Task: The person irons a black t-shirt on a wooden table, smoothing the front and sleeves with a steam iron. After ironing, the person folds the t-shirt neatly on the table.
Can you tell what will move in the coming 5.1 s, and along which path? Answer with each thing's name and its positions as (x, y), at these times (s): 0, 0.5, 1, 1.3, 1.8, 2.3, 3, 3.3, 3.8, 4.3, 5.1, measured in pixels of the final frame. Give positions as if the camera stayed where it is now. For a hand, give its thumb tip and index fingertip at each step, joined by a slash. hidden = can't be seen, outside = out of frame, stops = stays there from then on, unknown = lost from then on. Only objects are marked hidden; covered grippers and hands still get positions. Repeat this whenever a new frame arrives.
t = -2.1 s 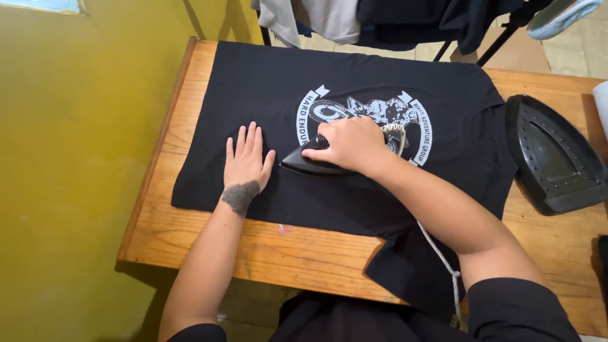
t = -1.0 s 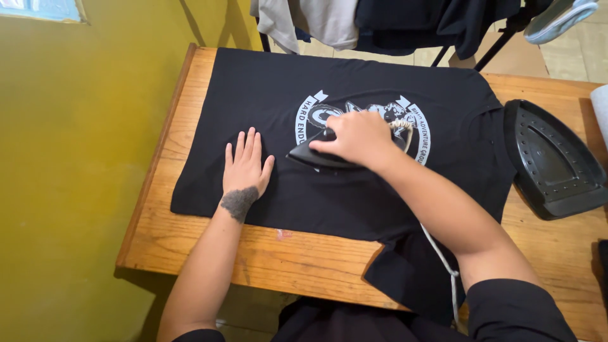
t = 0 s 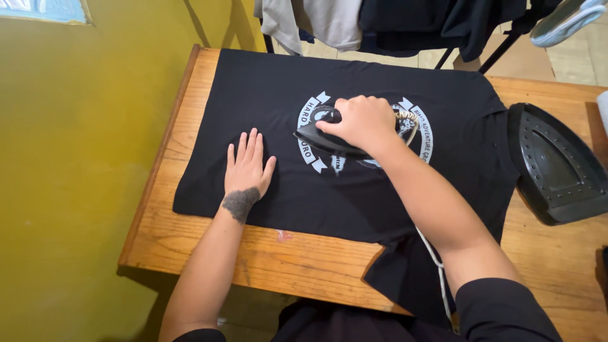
black clothes iron: (347, 133) (341, 154) (340, 144) (357, 130) (333, 158) (363, 127) (336, 160) (344, 143) (355, 137) (333, 158) (336, 164)
right hand: (319, 127)/(344, 116) (312, 152)/(333, 138) (313, 139)/(332, 122) (333, 123)/(351, 109) (307, 157)/(321, 138) (340, 118)/(357, 104) (310, 157)/(324, 141) (319, 136)/(335, 120) (330, 129)/(347, 117) (307, 156)/(320, 139) (310, 167)/(328, 146)

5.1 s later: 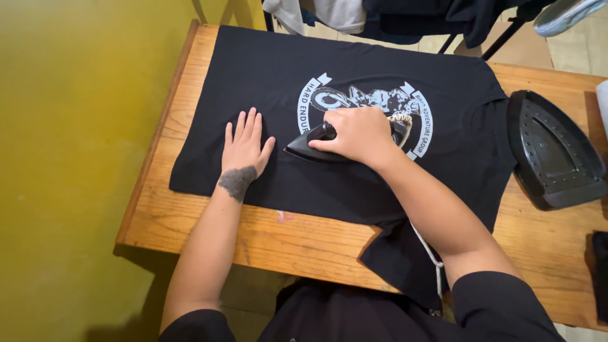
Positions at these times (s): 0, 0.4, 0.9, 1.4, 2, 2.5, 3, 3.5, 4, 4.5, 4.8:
black clothes iron: (339, 143) (336, 140) (336, 134) (339, 137) (353, 140) (365, 143) (402, 134) (357, 143) (350, 150) (421, 151) (424, 154)
right hand: (313, 145)/(331, 125) (308, 137)/(329, 117) (309, 133)/(333, 116) (312, 136)/(339, 118) (327, 142)/(352, 123) (337, 142)/(361, 125) (374, 129)/(404, 115) (329, 143)/(351, 125) (321, 149)/(343, 132) (395, 147)/(420, 133) (396, 149)/(417, 134)

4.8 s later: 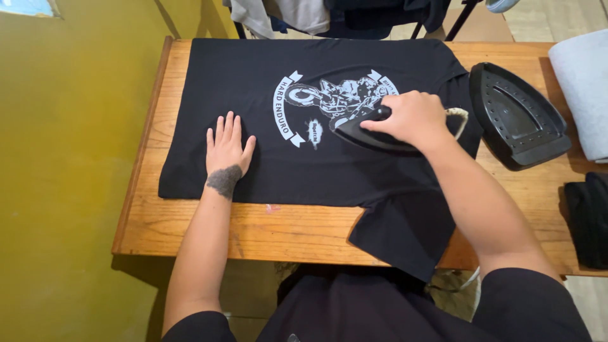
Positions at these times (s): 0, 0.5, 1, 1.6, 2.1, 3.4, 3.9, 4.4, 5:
black clothes iron: (392, 128) (332, 142) (325, 141) (384, 119) (389, 125) (390, 113) (372, 94) (369, 68) (371, 84)
left hand: (254, 137)/(238, 118) (254, 138)/(238, 119) (254, 138)/(238, 119) (254, 140)/(238, 121) (255, 142)/(238, 122) (364, 170)/(372, 145) (365, 164)/(372, 133) (364, 163)/(370, 130) (363, 162)/(363, 124)
right hand: (365, 126)/(384, 111) (302, 143)/(322, 127) (295, 143)/(319, 126) (356, 113)/(383, 102) (363, 116)/(389, 108) (363, 103)/(389, 91) (342, 87)/(370, 80) (340, 61)/(373, 51) (341, 83)/(373, 72)

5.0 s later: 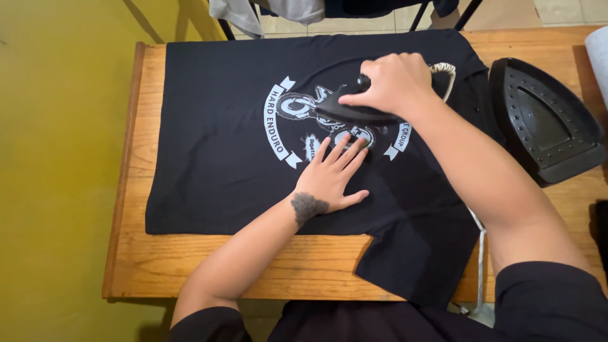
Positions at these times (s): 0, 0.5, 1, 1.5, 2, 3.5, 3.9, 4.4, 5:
black clothes iron: (374, 101) (362, 73) (364, 64) (368, 93) (347, 120) (327, 75) (328, 82) (331, 49) (343, 87)
left hand: (367, 193)/(367, 149) (366, 192)/(366, 146) (368, 195)/(368, 150) (355, 189)/(351, 150) (305, 180)/(297, 144) (305, 176)/(297, 138) (304, 174)/(296, 136) (304, 174)/(296, 136) (302, 177)/(293, 140)
right hand: (339, 102)/(376, 85) (328, 69)/(366, 54) (330, 58)/(368, 54) (332, 92)/(368, 79) (313, 119)/(348, 104) (291, 76)/(329, 60) (292, 81)/(328, 64) (295, 41)/(333, 35) (307, 82)/(344, 72)

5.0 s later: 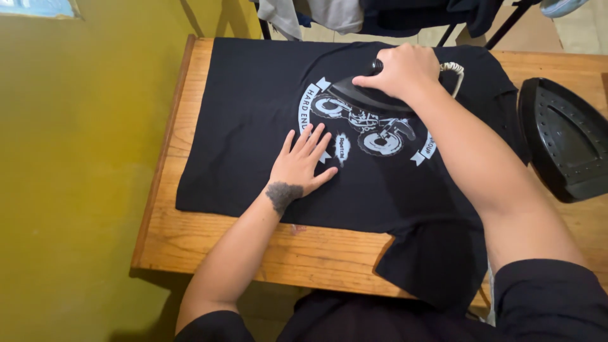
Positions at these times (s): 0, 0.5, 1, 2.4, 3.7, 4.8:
black clothes iron: (384, 87) (339, 127) (316, 100) (275, 120) (286, 127) (287, 129)
left hand: (335, 169)/(329, 133) (300, 169)/(275, 137) (298, 172)/(276, 140) (253, 163)/(217, 138) (201, 124)/(193, 124) (198, 126)/(196, 124)
right hand: (351, 80)/(385, 74) (307, 127)/(339, 110) (286, 96)/(319, 80) (245, 121)/(273, 99) (257, 130)/(285, 109) (258, 133)/(286, 112)

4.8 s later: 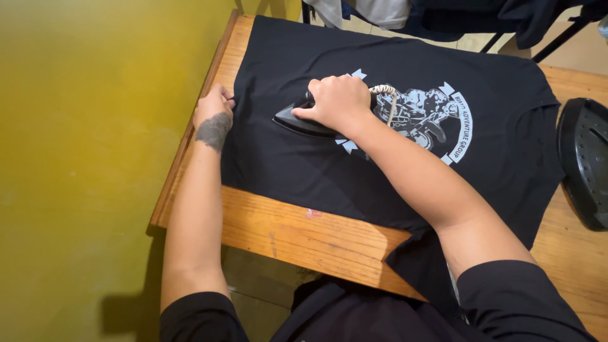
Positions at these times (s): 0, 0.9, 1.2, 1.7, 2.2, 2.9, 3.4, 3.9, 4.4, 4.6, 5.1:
black clothes iron: (322, 115) (323, 124) (324, 124) (326, 121) (340, 116) (321, 126) (306, 98) (294, 108) (287, 88) (284, 95) (278, 84)
left hand: (232, 103)/(230, 101) (224, 112)/(220, 111) (235, 133)/(220, 133) (251, 145)/(242, 127) (260, 148)/(238, 127) (265, 154)/(239, 128) (264, 153)/(235, 125) (269, 143)/(235, 118) stops
right hand: (294, 115)/(323, 99) (295, 124)/(325, 106) (295, 122)/(324, 105) (297, 120)/(326, 102) (314, 111)/(343, 96) (290, 125)/(323, 106) (275, 90)/(305, 76) (262, 105)/(293, 90) (260, 81)/(289, 69) (255, 91)/(285, 77) (248, 78)/(277, 63)

